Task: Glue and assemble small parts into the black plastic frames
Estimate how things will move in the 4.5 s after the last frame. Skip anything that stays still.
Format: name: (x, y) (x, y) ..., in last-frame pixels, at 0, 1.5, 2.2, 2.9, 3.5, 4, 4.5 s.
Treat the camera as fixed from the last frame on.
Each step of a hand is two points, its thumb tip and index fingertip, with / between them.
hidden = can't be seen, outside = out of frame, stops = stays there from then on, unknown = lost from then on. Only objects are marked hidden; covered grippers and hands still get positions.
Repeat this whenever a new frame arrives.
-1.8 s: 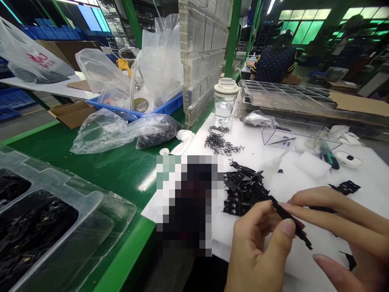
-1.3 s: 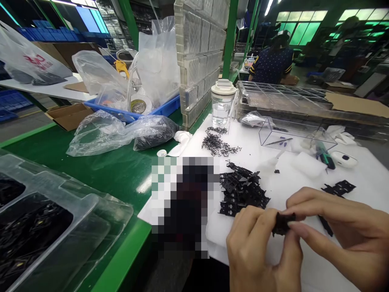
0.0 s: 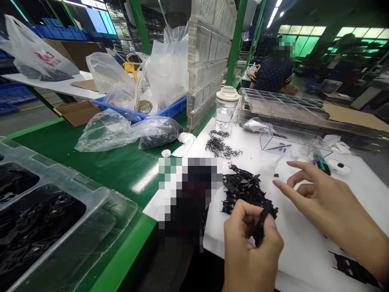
translucent glue bottle with needle tip: hidden (364, 191) (343, 196) (345, 189) (344, 190) (343, 190) (349, 190)
left hand: (275, 217)/(266, 224) (269, 209)/(262, 222) (271, 217)/(257, 222) (268, 213)/(260, 227) stops
right hand: (275, 181)/(283, 167) (336, 178)/(318, 199) (342, 185)/(318, 204) (335, 174)/(315, 208) (324, 172)/(309, 205) (329, 174)/(310, 207) (336, 173)/(317, 207)

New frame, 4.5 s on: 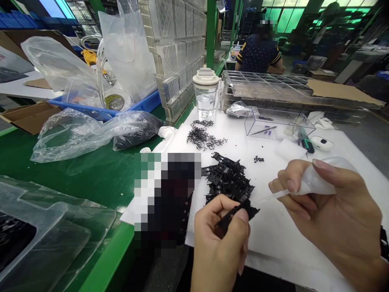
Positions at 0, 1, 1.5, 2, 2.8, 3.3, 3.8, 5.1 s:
black plastic frame: (237, 217) (236, 216) (237, 215) (237, 215) (235, 209) (233, 206) stops
translucent glue bottle with needle tip: (322, 178) (324, 180) (291, 195) (277, 202) (272, 203) stops
thin metal pick tool: hidden hidden hidden hidden (302, 118) (303, 112) (279, 145) (271, 163)
left hand: (246, 206)/(241, 218) (245, 206)/(241, 220) (245, 206)/(238, 215) (246, 206)/(239, 212) (246, 199)/(242, 211) (243, 196)/(240, 210) stops

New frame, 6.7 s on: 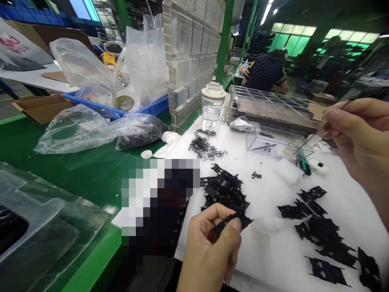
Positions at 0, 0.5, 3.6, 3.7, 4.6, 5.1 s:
black plastic frame: (232, 224) (237, 205) hidden hidden hidden hidden
thin metal pick tool: (319, 130) (327, 123) (270, 162) (267, 161) (257, 166) (253, 164)
left hand: (240, 216)/(235, 227) (225, 206)/(225, 201) (233, 214)/(237, 207) (232, 212)/(236, 207) (232, 211)/(239, 212) (231, 213)/(238, 215)
right hand: (317, 120)/(323, 116) (331, 115)/(334, 114) (269, 160)/(274, 156) (260, 162)/(267, 164) (251, 163)/(260, 167) (249, 160)/(258, 164)

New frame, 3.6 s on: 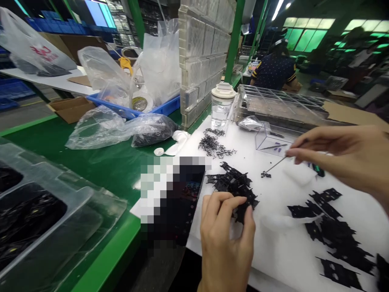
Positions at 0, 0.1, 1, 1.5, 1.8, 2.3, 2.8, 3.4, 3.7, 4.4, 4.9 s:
thin metal pick tool: (282, 160) (279, 159) (268, 164) (264, 162) (264, 163) (264, 163) (264, 162) (263, 168) stops
left hand: (243, 209)/(248, 202) (242, 207)/(247, 202) (243, 206)/(250, 207) (242, 207)/(248, 209) (243, 206)/(250, 209) (243, 208)/(249, 210) (242, 207)/(249, 209) (241, 210)/(250, 212) stops
right hand: (281, 158)/(286, 154) (271, 159)/(279, 162) (262, 161)/(272, 165) (260, 158)/(270, 163) (259, 159)/(271, 165) (260, 158)/(270, 164) (260, 158)/(270, 163) (262, 167)/(269, 169) (263, 168)/(266, 167) (259, 170)/(262, 170) (261, 164)/(261, 166)

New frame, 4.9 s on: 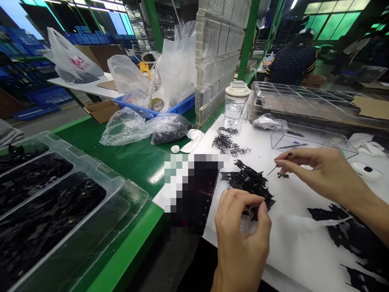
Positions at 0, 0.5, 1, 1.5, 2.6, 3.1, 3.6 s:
thin metal pick tool: (280, 165) (284, 161) (279, 162) (283, 161) (284, 181) (282, 179) (288, 179)
left hand: (258, 205)/(267, 207) (255, 206)/(267, 209) (256, 203)/(264, 205) (257, 203)/(263, 205) (263, 208)/(271, 219) (261, 207)/(270, 219) (265, 208)/(274, 218)
right hand: (277, 161)/(276, 164) (283, 158)/(283, 157) (277, 158)/(278, 161) (278, 156)/(280, 157) (284, 170)/(284, 173) (283, 167)/(291, 192) (293, 155)/(312, 178)

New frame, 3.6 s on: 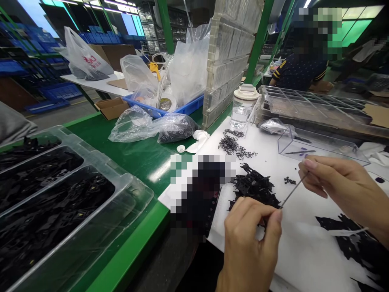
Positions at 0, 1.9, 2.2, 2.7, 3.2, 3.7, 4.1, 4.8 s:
thin metal pick tool: (298, 185) hidden hidden outside outside outside outside outside

